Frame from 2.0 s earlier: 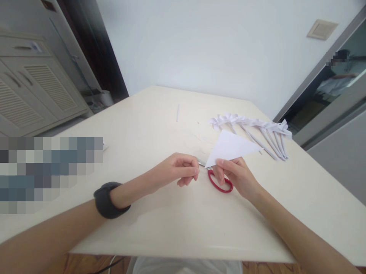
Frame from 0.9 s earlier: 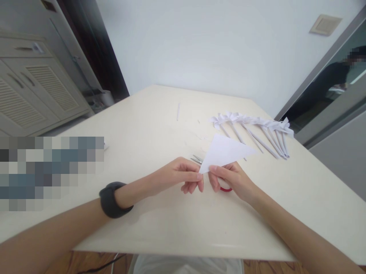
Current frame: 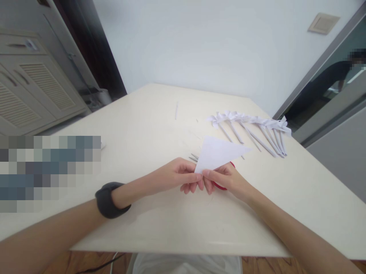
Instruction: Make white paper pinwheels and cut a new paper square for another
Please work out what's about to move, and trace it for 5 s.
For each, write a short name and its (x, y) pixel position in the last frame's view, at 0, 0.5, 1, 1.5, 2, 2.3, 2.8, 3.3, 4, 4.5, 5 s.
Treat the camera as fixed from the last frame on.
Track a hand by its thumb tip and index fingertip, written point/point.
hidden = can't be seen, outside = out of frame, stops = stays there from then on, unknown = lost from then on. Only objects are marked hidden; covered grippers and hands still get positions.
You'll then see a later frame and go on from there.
folded white paper triangle: (217, 152) (219, 154) (220, 153) (222, 154) (219, 155) (215, 159) (214, 162) (212, 163) (206, 156) (208, 153) (206, 167)
left hand: (203, 176)/(203, 189) (201, 178)/(203, 191) (202, 176)/(202, 188) (201, 175)/(197, 190) (199, 173)/(195, 187) (200, 178)/(196, 190) (197, 177)/(192, 189) (200, 180)/(195, 195) (198, 171)/(193, 186) (197, 170)/(196, 182) (202, 180)/(194, 198)
right hand: (204, 172)/(211, 192) (202, 175)/(203, 190) (203, 173)/(204, 188) (203, 177)/(204, 190) (205, 170)/(207, 188) (202, 175)/(204, 192) (200, 175)/(202, 195) (200, 175)/(201, 196) (205, 167)/(203, 190) (212, 160)/(206, 191) (201, 178)/(207, 209)

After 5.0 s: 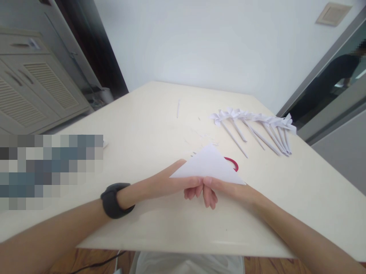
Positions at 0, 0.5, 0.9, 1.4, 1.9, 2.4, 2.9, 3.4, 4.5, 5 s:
folded white paper triangle: (209, 166) (210, 163) (222, 148) (220, 150) (220, 150) (208, 163) (205, 161) (205, 157) (210, 165) (210, 166)
left hand: (205, 179)/(197, 198) (205, 178)/(186, 201) (178, 141)/(179, 132) (138, 131)/(128, 116) (144, 132)/(136, 107) (207, 185)/(208, 199) (205, 173)/(194, 200) (199, 167)/(192, 194) (203, 177)/(196, 207) unknown

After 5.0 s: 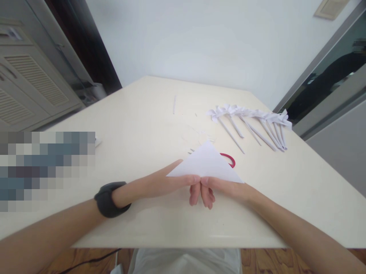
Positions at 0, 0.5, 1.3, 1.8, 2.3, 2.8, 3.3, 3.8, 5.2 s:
folded white paper triangle: (206, 163) (206, 164) (202, 163) (200, 167) (200, 158) (204, 163) (215, 155) (226, 144) (221, 154)
right hand: (201, 180)/(205, 210) (202, 182)/(207, 207) (202, 180)/(207, 208) (198, 185)/(202, 209) (205, 180)/(207, 206) (200, 176)/(203, 204) (207, 168)/(212, 197) (223, 156)/(225, 189) (217, 168)/(221, 200)

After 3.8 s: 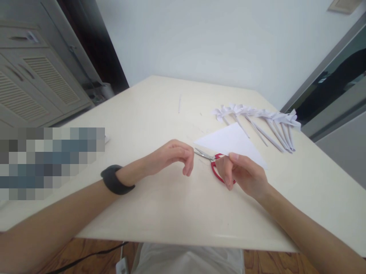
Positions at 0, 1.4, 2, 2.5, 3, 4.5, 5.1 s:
folded white paper triangle: (233, 142) (227, 153) (224, 151) (213, 161) (216, 158) (207, 149) (198, 156)
left hand: (192, 154)/(187, 170) (191, 163)/(177, 179) (204, 179)/(192, 189) (205, 176)/(193, 198) (199, 170)/(189, 190) (196, 164)/(181, 181) (198, 171)/(183, 189)
right hand: (229, 155)/(232, 188) (224, 167)/(226, 199) (220, 163)/(223, 194) (207, 173)/(214, 203) (211, 170)/(217, 200) (216, 165)/(220, 193) (208, 175)/(212, 202)

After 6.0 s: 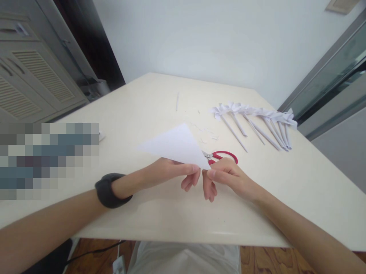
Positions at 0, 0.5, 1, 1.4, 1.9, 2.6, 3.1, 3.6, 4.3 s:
folded white paper triangle: (178, 146) (181, 142) (176, 139) (165, 132) (163, 129) stops
red-handled scissors: (215, 159) (215, 159) (215, 160) (214, 157) (214, 147) (206, 164) stops
left hand: (199, 168)/(192, 187) (198, 175)/(189, 192) (198, 171)/(189, 190) (193, 157)/(191, 176) (191, 155)/(190, 173) (189, 148)/(191, 166) (191, 149)/(196, 165) stops
right hand: (207, 174)/(209, 202) (205, 177)/(206, 190) (221, 166)/(224, 163) (217, 162)/(220, 159) (216, 155)/(217, 159) (207, 167)/(209, 176) (204, 168)/(201, 173) (204, 168)/(202, 173) (204, 169)/(204, 175)

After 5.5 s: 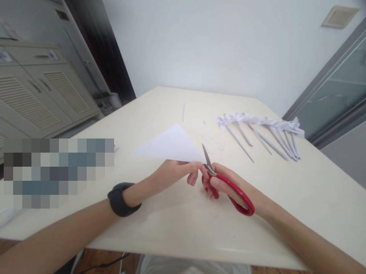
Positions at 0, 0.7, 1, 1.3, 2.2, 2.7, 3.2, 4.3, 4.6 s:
folded white paper triangle: (172, 145) (172, 144) (172, 144) (172, 145) (174, 145) (174, 145) (183, 150) (195, 173) (195, 172)
red-handled scissors: (217, 178) (217, 178) (216, 178) (216, 178) (215, 178) (215, 179) (221, 165) (215, 175) (218, 178)
left hand: (200, 165)/(205, 179) (201, 164)/(205, 179) (201, 162)/(206, 179) (201, 162)/(206, 178) (202, 162)/(207, 179) (203, 163)/(207, 179) (207, 175)/(204, 194) (205, 211)/(208, 233) (206, 211)/(208, 232)
right hand: (211, 181)/(216, 187) (210, 181)/(215, 187) (209, 180)/(214, 187) (209, 180)/(216, 187) (208, 181)/(216, 187) (208, 182)/(217, 187) (217, 166)/(222, 180) (220, 179)/(216, 173) (215, 180)/(214, 183)

